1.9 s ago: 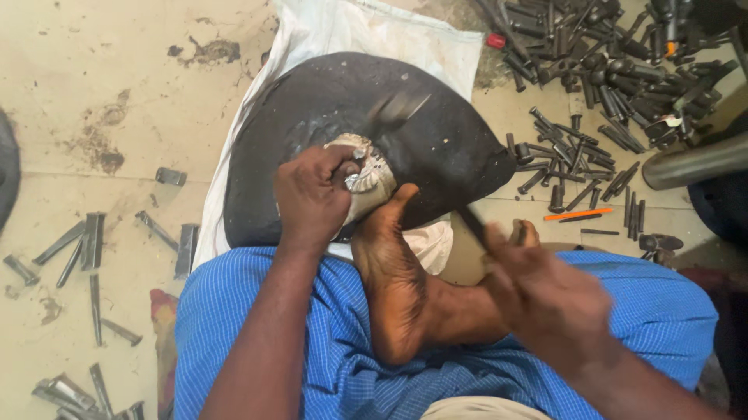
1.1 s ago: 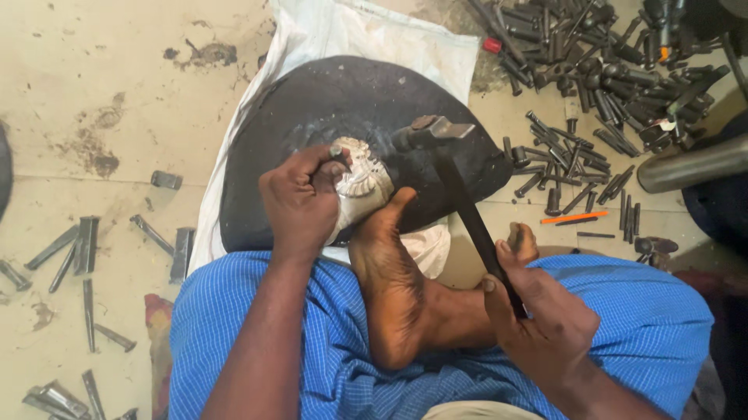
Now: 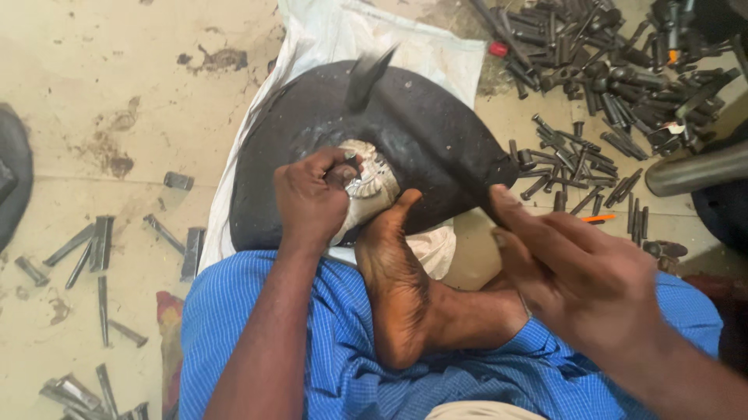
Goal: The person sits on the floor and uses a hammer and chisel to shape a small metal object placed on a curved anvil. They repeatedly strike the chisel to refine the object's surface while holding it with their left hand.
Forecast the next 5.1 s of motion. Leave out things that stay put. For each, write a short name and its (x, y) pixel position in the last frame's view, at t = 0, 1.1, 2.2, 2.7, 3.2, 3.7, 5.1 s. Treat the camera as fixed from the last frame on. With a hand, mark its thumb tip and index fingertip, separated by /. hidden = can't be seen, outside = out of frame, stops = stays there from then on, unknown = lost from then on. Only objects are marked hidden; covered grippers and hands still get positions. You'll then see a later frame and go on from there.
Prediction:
black-handled hammer: (442, 157) (428, 217) (420, 184) (467, 191) (431, 202) (494, 192) (495, 208)
small steel chisel: (349, 161) (357, 172) (349, 165) (345, 165) (351, 170) (334, 160) (350, 165)
right hand: (495, 242)/(491, 195) (482, 281)/(483, 247) (482, 262)/(473, 213) (504, 254)/(509, 217) (487, 261)/(487, 235) (507, 252)/(522, 211) (505, 270)/(514, 228)

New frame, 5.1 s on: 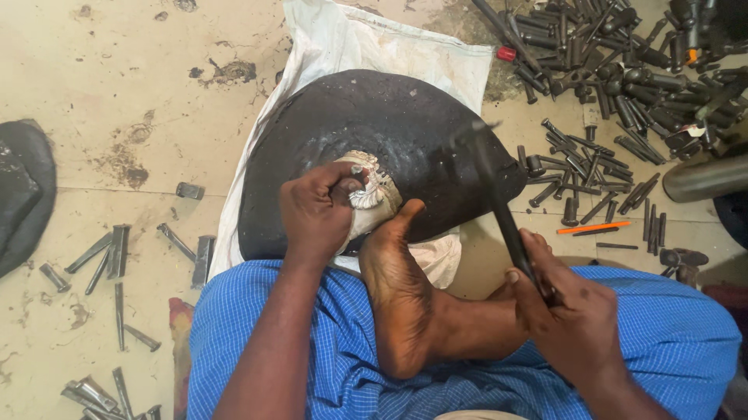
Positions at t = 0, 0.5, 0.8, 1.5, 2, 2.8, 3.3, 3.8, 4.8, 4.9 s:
black-handled hammer: (503, 216) (511, 206) (455, 184) (409, 143) (407, 142) (473, 193) (492, 208) (481, 189) (428, 190) (425, 180)
small steel chisel: (356, 174) (317, 165) (279, 197) (282, 106) (297, 99) (283, 154) (351, 172) (356, 169) (351, 176) (351, 174)
embossed silver ornament: (373, 195) (365, 196) (353, 199) (361, 181) (355, 172) (360, 182) (361, 170) stops
left hand: (354, 177)/(358, 168) (331, 171)/(331, 159) (294, 193)/(291, 188) (293, 109)/(298, 117) (303, 93)/(315, 89) (299, 151)/(296, 141) (358, 179)/(359, 164) (359, 174)/(363, 164) (355, 181)/(356, 165) (355, 181)/(357, 166)
right hand: (512, 279)/(522, 236) (500, 264)/(517, 218) (465, 217)/(462, 201) (406, 166)/(400, 159) (410, 172)/(410, 162) (476, 242)/(468, 222) (517, 275)/(517, 257) (520, 266)/(515, 207) (483, 259)/(459, 193) (487, 258)/(464, 192)

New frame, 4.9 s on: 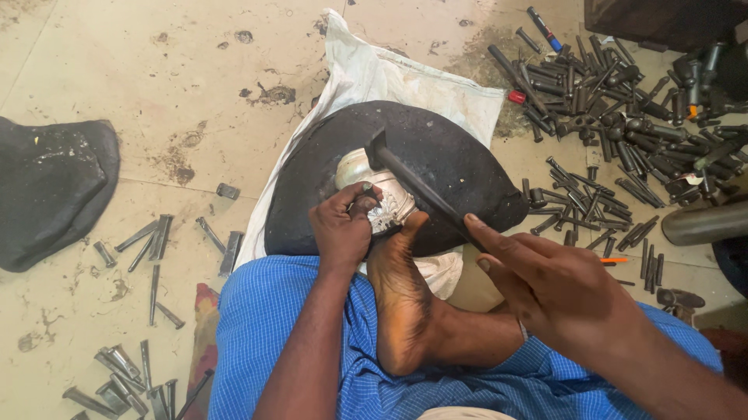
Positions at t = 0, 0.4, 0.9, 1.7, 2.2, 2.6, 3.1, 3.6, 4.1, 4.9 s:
black-handled hammer: (432, 198) (424, 189) (431, 216) (452, 236) (465, 242) (446, 250) (457, 259) (452, 263) (452, 265) (496, 240)
small steel chisel: (368, 191) (364, 193) (373, 197) (375, 201) (378, 203) (382, 203) (390, 207) (390, 212) (397, 213) (348, 181)
embossed silver ornament: (380, 191) (379, 194) (367, 186) (369, 185) (370, 187) (367, 186) (369, 185) (366, 185) (366, 184) (374, 195)
left hand: (371, 198)/(374, 184) (369, 199)/(373, 186) (373, 198)/(375, 187) (378, 205)/(376, 190) (373, 207)/(377, 192) (372, 209)/(382, 193) (376, 216)/(389, 196) (376, 219)/(393, 202) (383, 224)/(395, 206) (355, 192)/(358, 180)
right hand: (483, 273)/(466, 212) (478, 265)/(455, 212) (482, 282)/(468, 231) (486, 298)/(483, 258) (487, 300)/(490, 267) (485, 303)/(486, 274) (476, 311)/(481, 281) (474, 313)/(482, 284) (475, 315)/(481, 289) (503, 298)/(515, 261)

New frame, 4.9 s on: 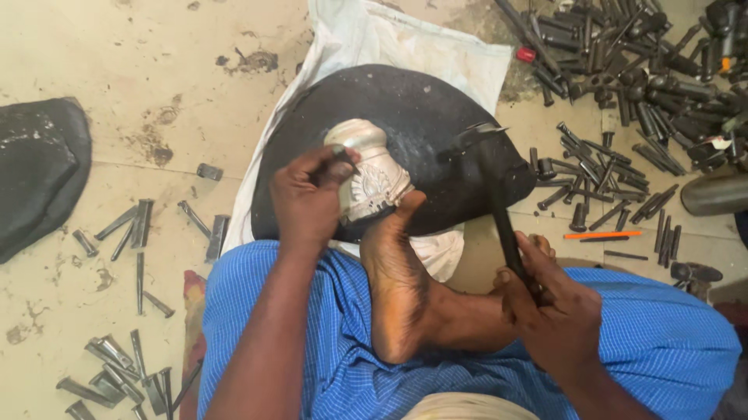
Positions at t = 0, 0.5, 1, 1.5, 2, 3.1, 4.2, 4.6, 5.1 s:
black-handled hammer: (500, 216) (492, 181) (447, 162) (467, 154) (436, 142) (438, 194) (461, 226) (449, 232) (459, 239)
small steel chisel: (339, 156) (367, 170) (365, 169) (368, 165) (362, 166) (367, 174) (372, 176) (375, 178) (380, 180)
left hand: (347, 167)/(349, 154) (367, 174)/(375, 166) (367, 173)/(374, 164) (371, 171)/(375, 161) (366, 173)/(371, 164) (370, 175)/(368, 162) (370, 184)/(372, 167) (366, 184)/(373, 167) (364, 185)/(377, 170)
right hand: (507, 277)/(521, 237) (515, 257)/(526, 202) (487, 243)/(480, 185) (513, 227)/(511, 175) (485, 229)/(473, 176) (483, 266)/(472, 221) (479, 283)/(483, 248) (473, 290)/(478, 253) (469, 293)/(477, 261)

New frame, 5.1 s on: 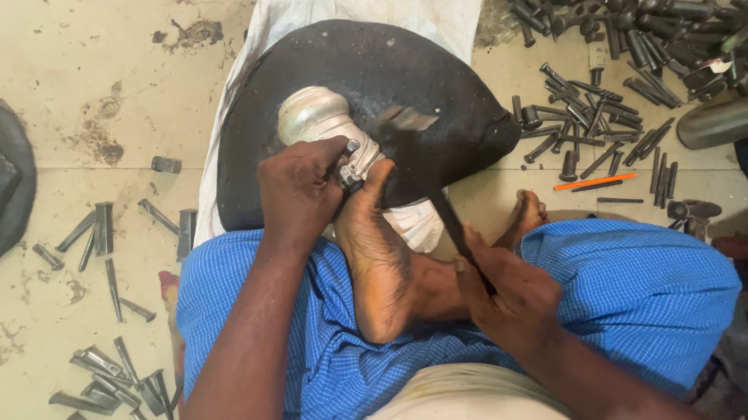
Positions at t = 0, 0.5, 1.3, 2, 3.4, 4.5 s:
black-handled hammer: (442, 204) (433, 211) (471, 186) (435, 126) (424, 133) (418, 174)
small steel chisel: (351, 150) (354, 153) (295, 127) (331, 137) (335, 141) (340, 148)
embossed silver ornament: (330, 131) (327, 131) (334, 145) (339, 134) (338, 136) (332, 133)
left hand: (335, 158)/(346, 139) (334, 174)/(351, 144) (307, 139)/(303, 119) (334, 146)/(338, 129) (335, 147)/(332, 130) (338, 154)/(337, 136)
right hand: (458, 258)/(462, 225) (453, 260)/(460, 227) (484, 248)/(492, 209) (488, 203)/(486, 148) (467, 213)/(455, 164) (467, 242)/(460, 202)

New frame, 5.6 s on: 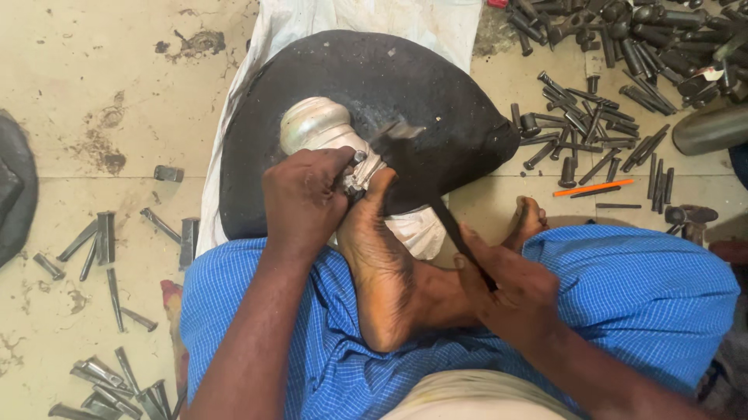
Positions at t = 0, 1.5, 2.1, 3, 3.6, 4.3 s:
black-handled hammer: (438, 208) (455, 42) (400, 149) (405, 172) (427, 183) (456, 199)
small steel chisel: (356, 161) (332, 143) (332, 145) (338, 151) (342, 150) (349, 153)
left hand: (338, 175)/(353, 150) (334, 152)/(340, 138) (336, 150)/(339, 141) (338, 157)/(338, 138) (342, 158)/(341, 139) (344, 163)/(346, 146)
right hand: (463, 262)/(466, 229) (503, 163)/(513, 95) (463, 207)/(444, 154) (468, 225)/(463, 179) (470, 233)/(469, 194) (470, 247)/(473, 211)

